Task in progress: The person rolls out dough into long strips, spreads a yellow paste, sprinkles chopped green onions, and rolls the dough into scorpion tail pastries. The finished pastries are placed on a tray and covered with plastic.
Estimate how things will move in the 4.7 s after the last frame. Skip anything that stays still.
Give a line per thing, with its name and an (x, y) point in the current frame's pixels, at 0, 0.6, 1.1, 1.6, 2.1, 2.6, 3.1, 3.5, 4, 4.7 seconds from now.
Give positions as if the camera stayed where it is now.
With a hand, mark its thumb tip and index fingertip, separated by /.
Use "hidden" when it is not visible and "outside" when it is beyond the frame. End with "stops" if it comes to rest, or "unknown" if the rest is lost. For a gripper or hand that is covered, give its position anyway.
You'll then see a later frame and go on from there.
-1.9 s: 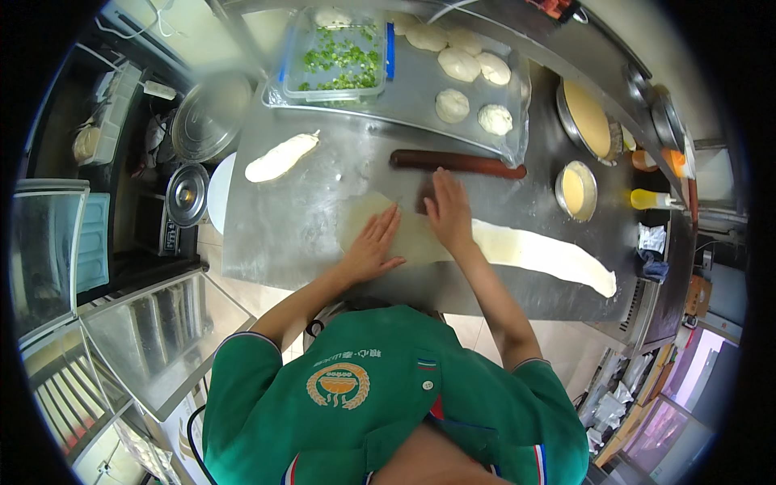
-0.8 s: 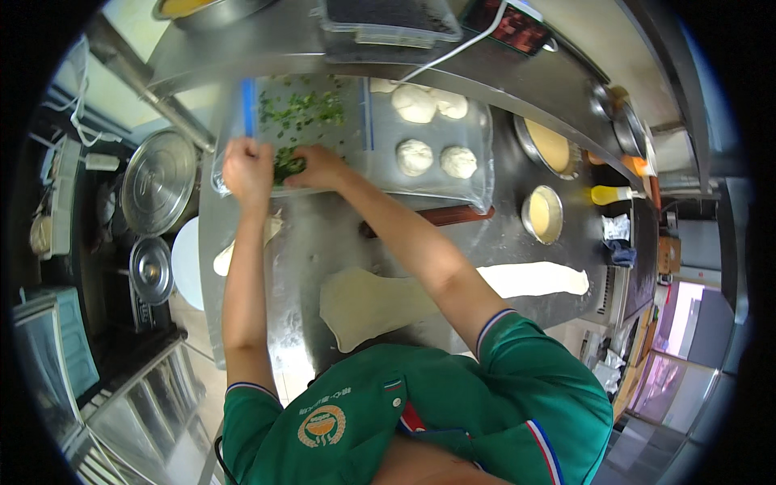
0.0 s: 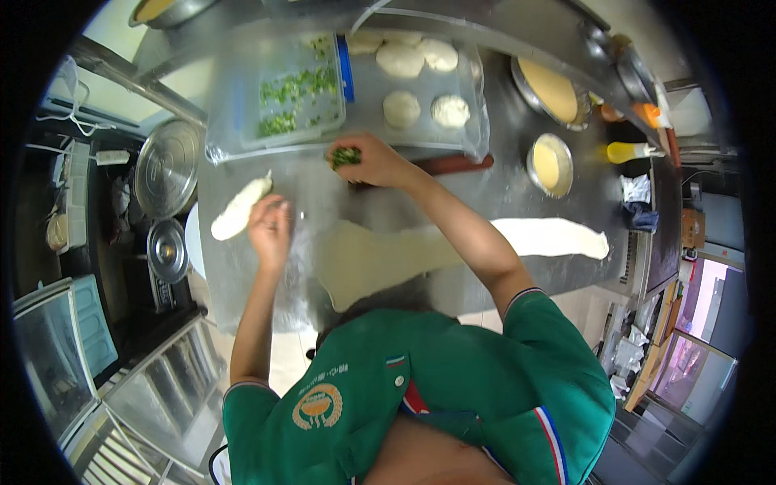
flat dough sheet shaped into a scallion pastry: (449, 247) (449, 247) (449, 247) (449, 247) (449, 247) (449, 247) (449, 247) (449, 247) (449, 247) (458, 213)
handful of chopped green onions: (344, 156) (432, 232) (455, 228) (455, 228) (455, 228) (455, 228) (455, 228) (455, 228) (455, 228) hidden
pinch of chopped green onions: hidden hidden hidden hidden hidden (286, 116) (396, 176) (410, 223) (419, 225) hidden
left hand: (285, 205)/(284, 215) (429, 276)/(432, 223) (500, 297)/(519, 265) (485, 250)/(496, 218) (418, 218)/(411, 193) (284, 130)/(283, 118) (398, 183)/(397, 177) (400, 227)/(399, 223) (502, 308)/(518, 270) (566, 255)/(582, 228)
right hand: (339, 175)/(333, 167) (494, 232)/(498, 223) (584, 236)/(595, 236) (572, 234)/(580, 228) (517, 211)/(519, 211) (528, 237)/(527, 238) (480, 254)/(504, 228) (429, 233)/(431, 218) (550, 231)/(553, 230) (600, 247)/(601, 247)

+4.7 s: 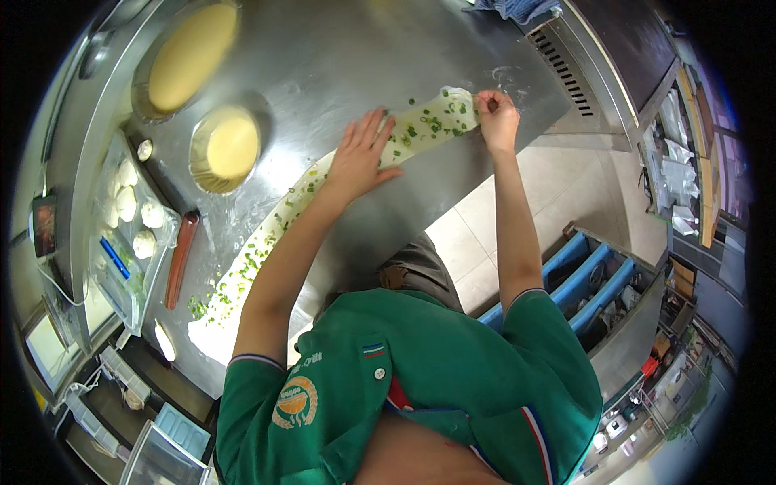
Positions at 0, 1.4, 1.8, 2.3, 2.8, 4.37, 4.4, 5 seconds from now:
flat dough sheet shaped into a scallion pastry: (303, 194) (296, 217) (288, 226) (289, 227) (297, 225) (276, 265) (275, 266) (275, 276)
left hand: (402, 169)/(390, 115) (332, 197)/(298, 162) (306, 225)/(265, 196) (337, 214)/(298, 180) (277, 263)/(237, 243) (248, 325)/(219, 300) (249, 324)/(222, 298) (243, 354)/(218, 329)
right hand: (481, 96)/(484, 94) (421, 130)/(425, 100) (371, 187)/(361, 154) (351, 187)/(339, 166) (338, 187)/(334, 157) (251, 283)/(242, 274) (247, 283)/(240, 273) (239, 330)/(217, 318)

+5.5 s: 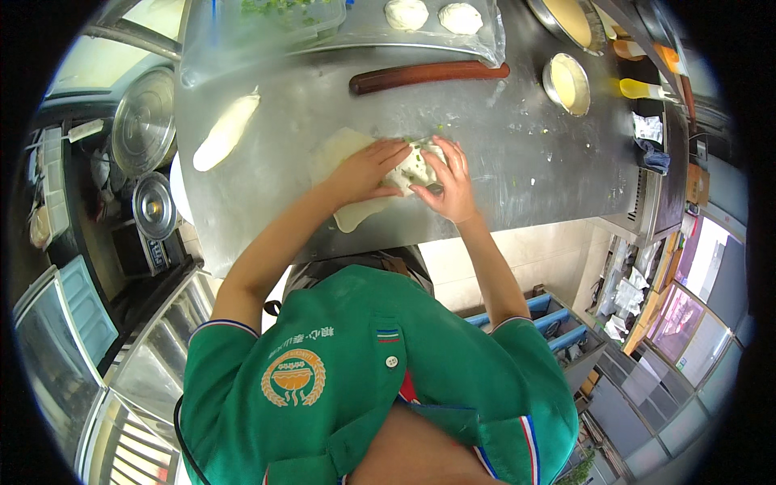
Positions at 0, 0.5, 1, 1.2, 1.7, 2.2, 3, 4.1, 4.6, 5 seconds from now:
flat dough sheet shaped into a scallion pastry: (394, 170) (359, 180) (346, 187) (357, 179) (351, 179) (339, 197) (345, 115) (377, 171) stops
left hand: (397, 195)/(409, 149) (368, 187)/(356, 145) (334, 182)/(332, 149) (346, 193)/(345, 157) (347, 225)/(349, 185) (350, 222)/(362, 181) (349, 135)/(372, 103) (338, 167)/(351, 147) (338, 171)/(344, 158) (343, 178)/(347, 174)
right hand: (414, 182)/(423, 154) (366, 196)/(362, 169) (346, 192)/(339, 169) (362, 180)/(365, 151) (357, 186)/(352, 159) (394, 176)/(389, 165) (330, 174)/(326, 162) (409, 169)/(402, 156) (411, 183)/(408, 167) (410, 179)/(406, 171)

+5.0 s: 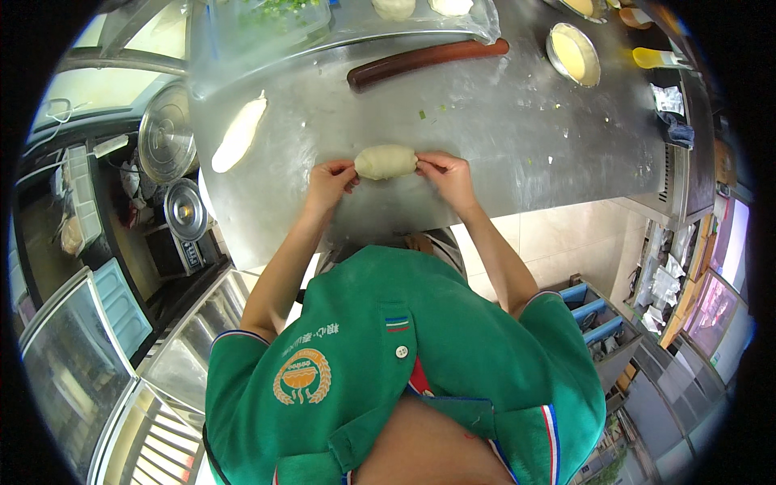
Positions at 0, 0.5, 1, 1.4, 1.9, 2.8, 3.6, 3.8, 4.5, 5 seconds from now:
flat dough sheet shaped into a scallion pastry: (386, 161) (376, 154) (381, 143) (383, 143) (387, 139) (396, 146) (386, 101) outside (340, 10) (340, 10)
clear green onion container with blue clips: (269, 16) (269, 16) (269, 16) (269, 16) (269, 16) (269, 16) (268, 15) (250, 27) (244, 19) (244, 19)
clear plastic cover sheet: (349, 19) (349, 19) (349, 19) (349, 19) (349, 19) (349, 19) (345, 8) (336, 14) outside outside
left hand: (354, 168)/(359, 165) (345, 167)/(343, 155) (379, 140)/(365, 122) (374, 138)/(370, 116) (403, 157)/(400, 131) (381, 158)/(397, 139) (224, 57)/(213, 53) (194, 71)/(191, 68) (341, 93)/(324, 58) (417, 130)/(395, 88)
right hand: (420, 164)/(416, 156) (391, 164)/(389, 160) (389, 134)/(384, 135) (402, 135)/(397, 131) (436, 128)/(437, 111) (390, 168)/(399, 144) (367, 92)/(370, 84) outside (387, 174)/(387, 151) (588, 136)/(619, 143)

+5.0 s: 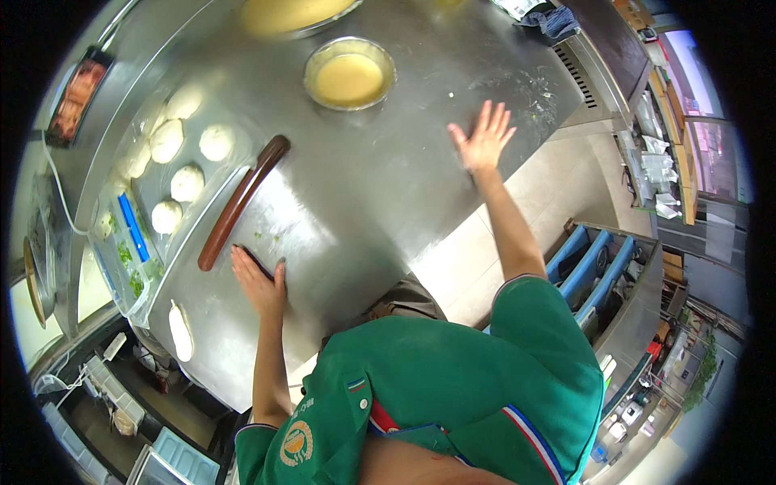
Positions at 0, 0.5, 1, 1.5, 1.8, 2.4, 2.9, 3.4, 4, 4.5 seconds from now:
elongated piece of plain dough: (181, 331) (181, 331) (181, 331) (186, 339) (174, 345) (302, 251) (306, 233) (335, 264) (302, 247) (319, 249)
left hand: (281, 262)/(239, 248) (356, 162)/(320, 138) (242, 259)/(217, 246) (180, 302)/(168, 305) (150, 338)/(163, 336) (302, 271)/(283, 252) (293, 242)/(260, 225) (332, 309)/(314, 286) (269, 294)/(254, 283) (289, 320)/(252, 306)
right hand: (449, 126)/(491, 102) (429, 118)/(435, 88) (327, 140)/(318, 111) (311, 136)/(306, 104) (303, 124)/(293, 101) (312, 264)/(294, 249) (295, 233)/(279, 204) (351, 290)/(325, 273) (331, 235)/(333, 219) (382, 198)/(375, 190)

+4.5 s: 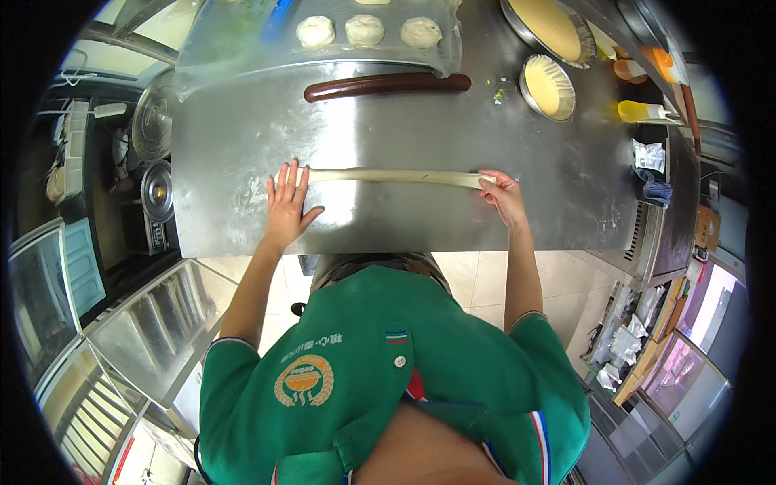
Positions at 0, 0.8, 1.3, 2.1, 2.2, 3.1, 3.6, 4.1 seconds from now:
dark wooden rolling pin: (387, 84) (387, 84) (387, 84) (387, 84) (387, 84) (397, 174) (364, 192) (342, 163)
left hand: (321, 207)/(306, 167) (452, 220)/(460, 177) (500, 228)/(514, 194) (303, 209)/(295, 170) (301, 213)/(295, 175) (290, 208)/(286, 175) (310, 205)/(319, 178) (308, 157)/(302, 129)
right hand: (478, 184)/(476, 175) (504, 185)/(502, 179) (528, 181)/(529, 170) unknown

